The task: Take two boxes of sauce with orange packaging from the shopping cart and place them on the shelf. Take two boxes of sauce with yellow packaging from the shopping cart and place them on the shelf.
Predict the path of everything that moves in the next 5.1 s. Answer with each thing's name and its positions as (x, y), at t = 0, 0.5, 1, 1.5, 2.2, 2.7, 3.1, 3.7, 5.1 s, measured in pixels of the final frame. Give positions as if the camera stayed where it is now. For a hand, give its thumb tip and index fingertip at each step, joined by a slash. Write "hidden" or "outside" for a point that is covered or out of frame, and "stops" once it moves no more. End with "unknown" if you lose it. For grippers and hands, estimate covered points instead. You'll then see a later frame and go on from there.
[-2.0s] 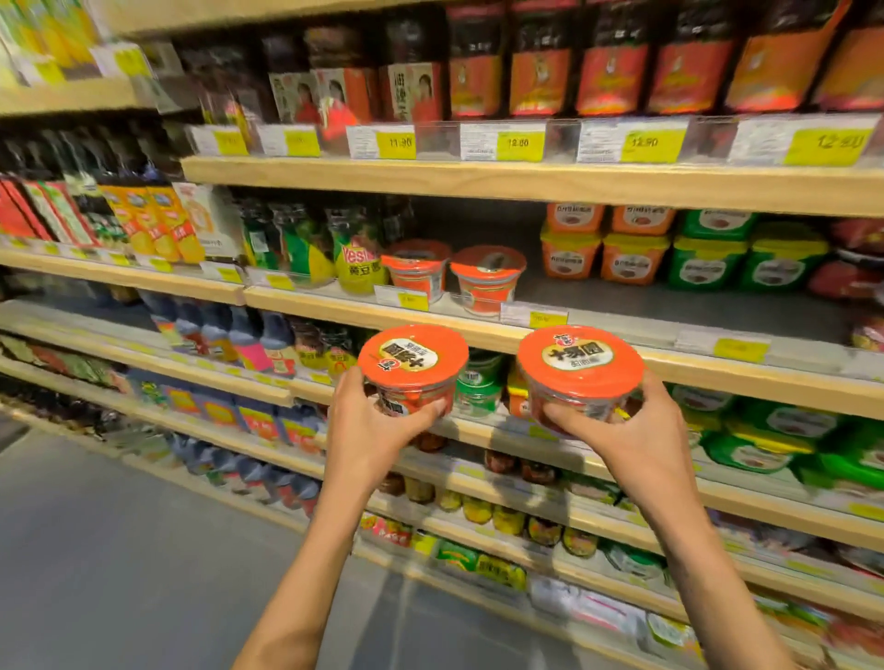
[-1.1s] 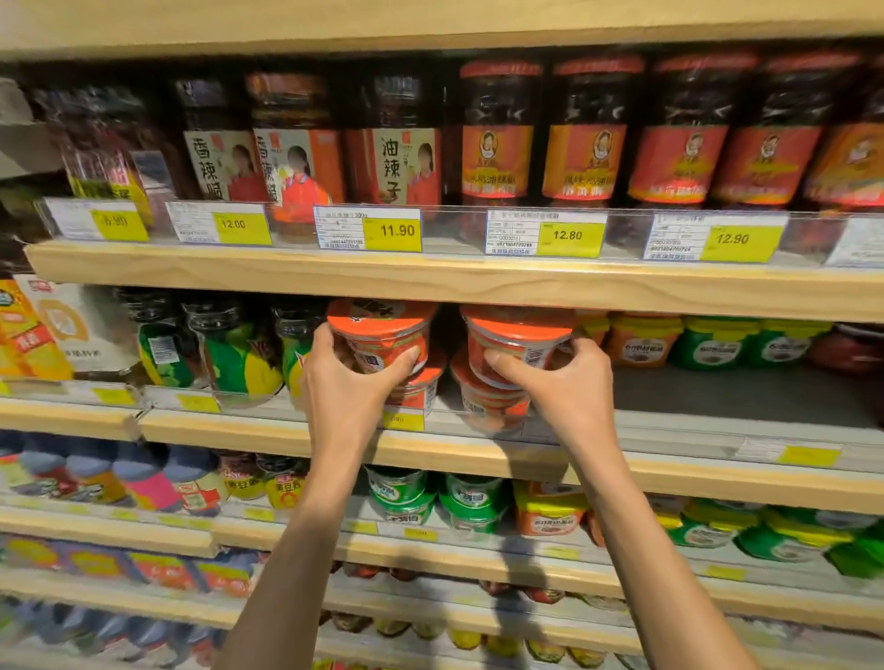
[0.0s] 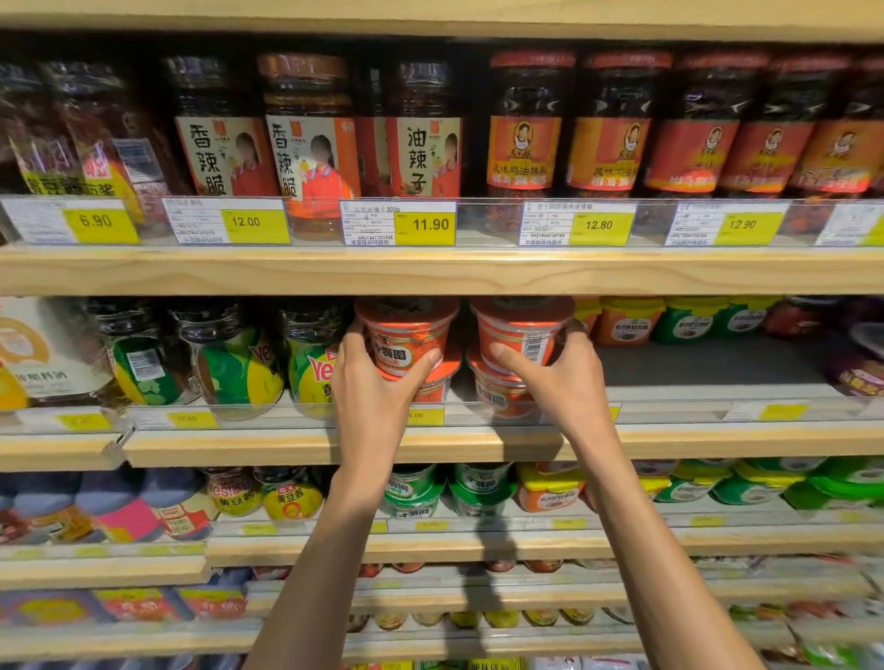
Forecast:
left hand: (435, 349)/(378, 341) (430, 449)/(399, 401) (600, 555)/(591, 489) outside outside outside outside outside outside
right hand: (493, 348)/(537, 337) (558, 439)/(597, 385) (749, 611)/(784, 552) outside outside outside outside outside outside

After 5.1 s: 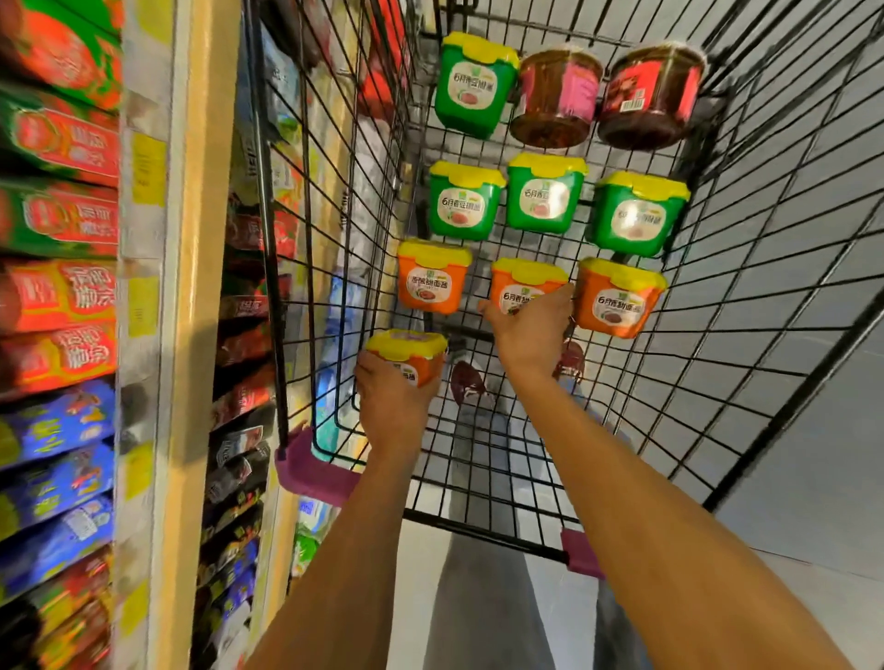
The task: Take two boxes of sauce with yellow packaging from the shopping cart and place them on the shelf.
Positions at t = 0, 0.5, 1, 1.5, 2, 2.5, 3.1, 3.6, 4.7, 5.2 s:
orange sauce box with yellow lid: (405, 359) (415, 359) (381, 311) hidden hidden hidden outside outside outside outside
orange sauce box with yellow lid: (526, 289) (542, 305) (644, 237) hidden hidden hidden hidden hidden outside outside
left hand: (445, 375)/(369, 356) (453, 380)/(379, 356) (450, 363)/(308, 295) unknown
right hand: (483, 300)/(570, 288) (497, 328)/(554, 304) (585, 317)/(687, 221) unknown

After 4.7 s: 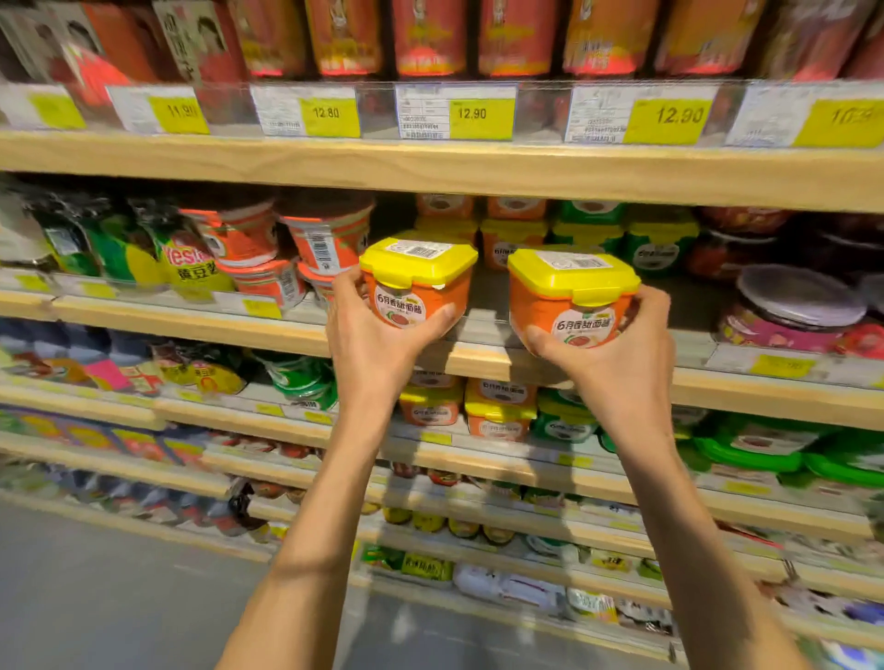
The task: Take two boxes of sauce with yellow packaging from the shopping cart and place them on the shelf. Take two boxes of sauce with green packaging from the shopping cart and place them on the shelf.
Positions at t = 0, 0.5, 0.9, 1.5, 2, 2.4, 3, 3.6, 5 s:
orange sauce box with yellow lid: (417, 279) (432, 255) (428, 267) (421, 273) (424, 291) stops
orange sauce box with yellow lid: (572, 298) (531, 264) (515, 273) (511, 280) (500, 292) stops
left hand: (453, 304)/(370, 268) (465, 276)/(388, 256) (465, 282)/(385, 262) (452, 294)/(377, 284) (421, 341)/(368, 311) (431, 402)/(405, 352) (789, 547)/(790, 466) outside outside
right hand: (528, 332)/(615, 285) (491, 285)/(555, 274) (478, 287)/(542, 288) (472, 303)/(545, 291) (518, 357)/(563, 308) (567, 444)/(602, 368) outside unknown

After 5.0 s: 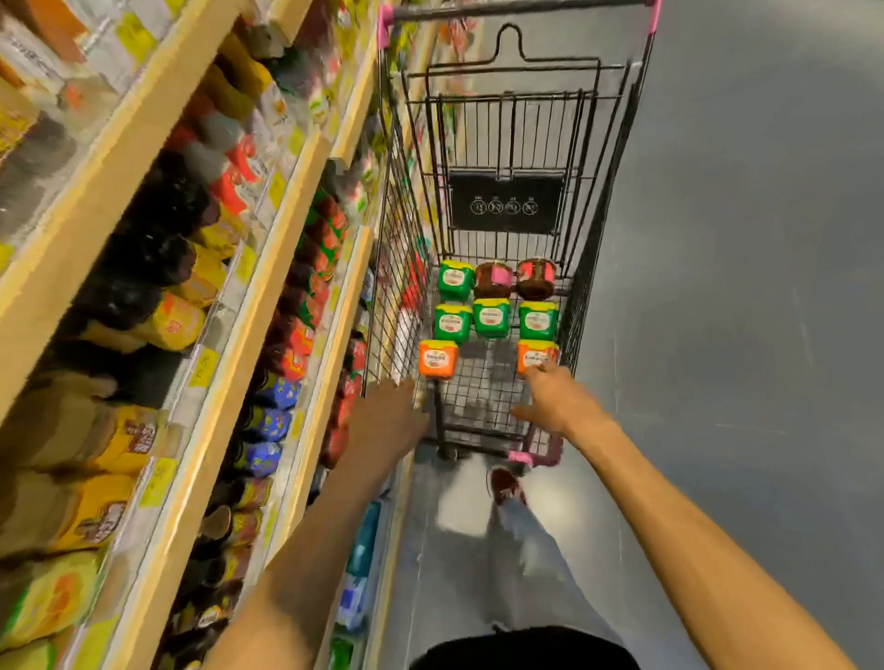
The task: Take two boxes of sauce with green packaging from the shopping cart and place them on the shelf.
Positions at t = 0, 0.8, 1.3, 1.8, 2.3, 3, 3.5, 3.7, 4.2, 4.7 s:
orange sauce box with yellow lid: (438, 359) (438, 359) (438, 353) (438, 350) (419, 317) (103, 562) hidden hidden hidden hidden
orange sauce box with yellow lid: (537, 358) (537, 358) (534, 352) (523, 349) (502, 290) (243, 359) outside hidden hidden hidden
left hand: (427, 412)/(408, 387) (445, 366)/(427, 362) (460, 361)/(427, 356) (460, 356)/(423, 349) (449, 323)/(396, 313) (172, 546)/(60, 619) unknown
right hand: (510, 409)/(526, 379) (518, 365)/(544, 358) (514, 359)/(556, 356) (500, 353)/(539, 351) (489, 320)/(524, 284) (253, 418)/(271, 321) outside unknown

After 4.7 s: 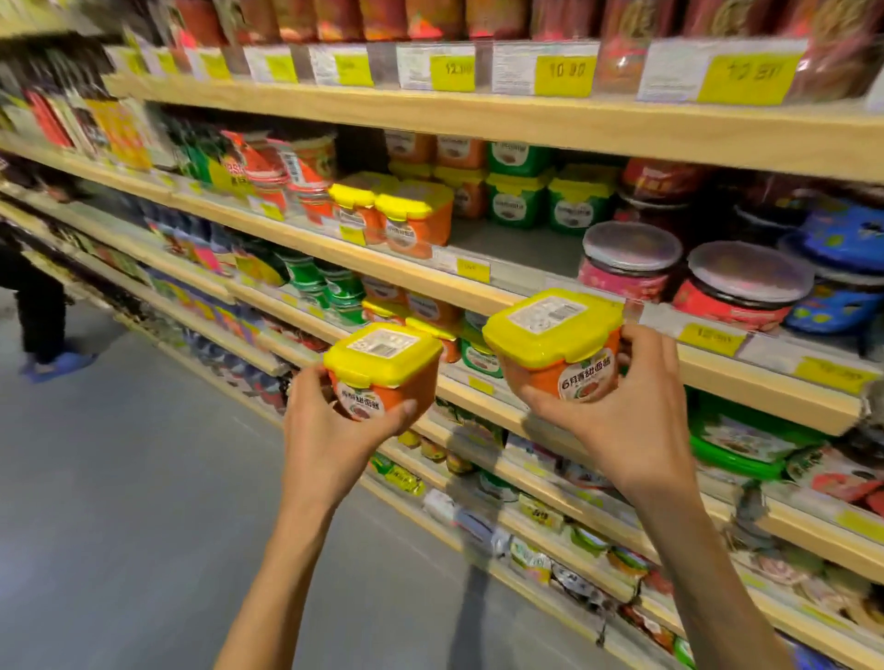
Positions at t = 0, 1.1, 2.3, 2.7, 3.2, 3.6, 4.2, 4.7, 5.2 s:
orange sauce box with yellow lid: (384, 373) (302, 159) (344, 160) (345, 158) (345, 158) (345, 158) hidden hidden hidden
orange sauce box with yellow lid: (557, 348) (397, 170) (402, 168) (400, 167) (400, 167) (400, 167) hidden hidden hidden
left hand: (412, 408)/(344, 364) (313, 173)/(283, 151) (355, 167)/(328, 164) (341, 169)/(319, 155) (321, 266)/(326, 248) (376, 340)/(391, 310) outside outside outside
right hand: (522, 389)/(600, 328) (357, 176)/(434, 165) (371, 171)/(425, 173) (385, 194)/(430, 176) (395, 312)/(431, 272) (451, 434)/(503, 396) outside unknown

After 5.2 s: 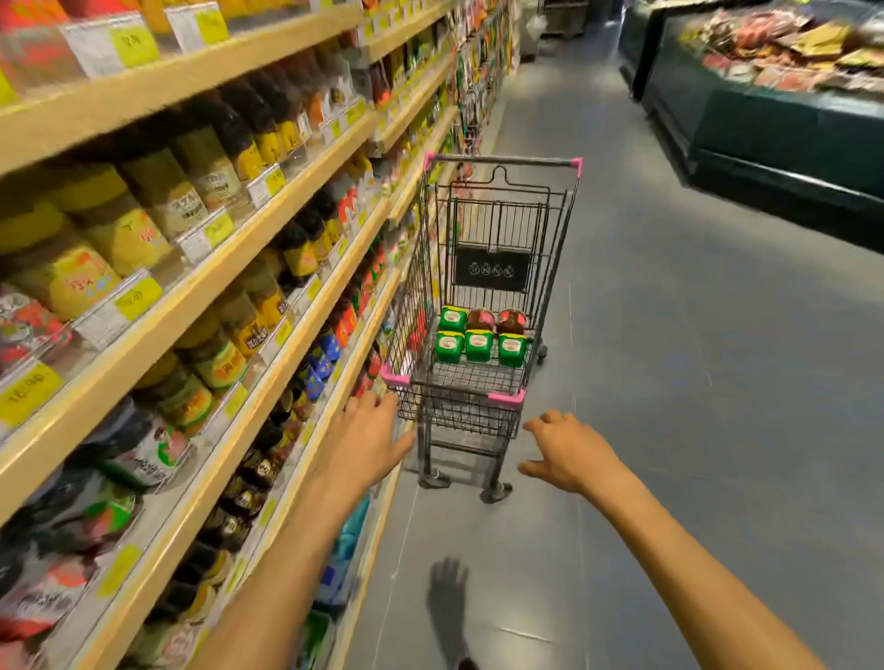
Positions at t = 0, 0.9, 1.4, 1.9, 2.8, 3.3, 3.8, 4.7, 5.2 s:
green sauce box with yellow lid: (449, 345) (449, 345) (449, 345) (447, 344) (445, 347) (444, 325) (409, 272) (245, 332) outside
green sauce box with yellow lid: (512, 349) (512, 349) (512, 349) (512, 347) (512, 352) (503, 324) (480, 263) (371, 272) (326, 479)
left hand: (414, 429)/(393, 402) (447, 306)/(435, 293) (453, 332)/(444, 330) (461, 347)/(434, 339) (458, 353)/(431, 345) (461, 325)/(436, 327) (428, 277)/(387, 270) (294, 338)/(197, 338) outside
right hand: (518, 467)/(529, 428) (498, 318)/(510, 311) (496, 337)/(515, 337) (495, 342)/(520, 347) (495, 349)/(522, 350) (490, 328)/(516, 319) (468, 273)/(494, 258) (370, 309)/(395, 251) (342, 548)/(344, 426)

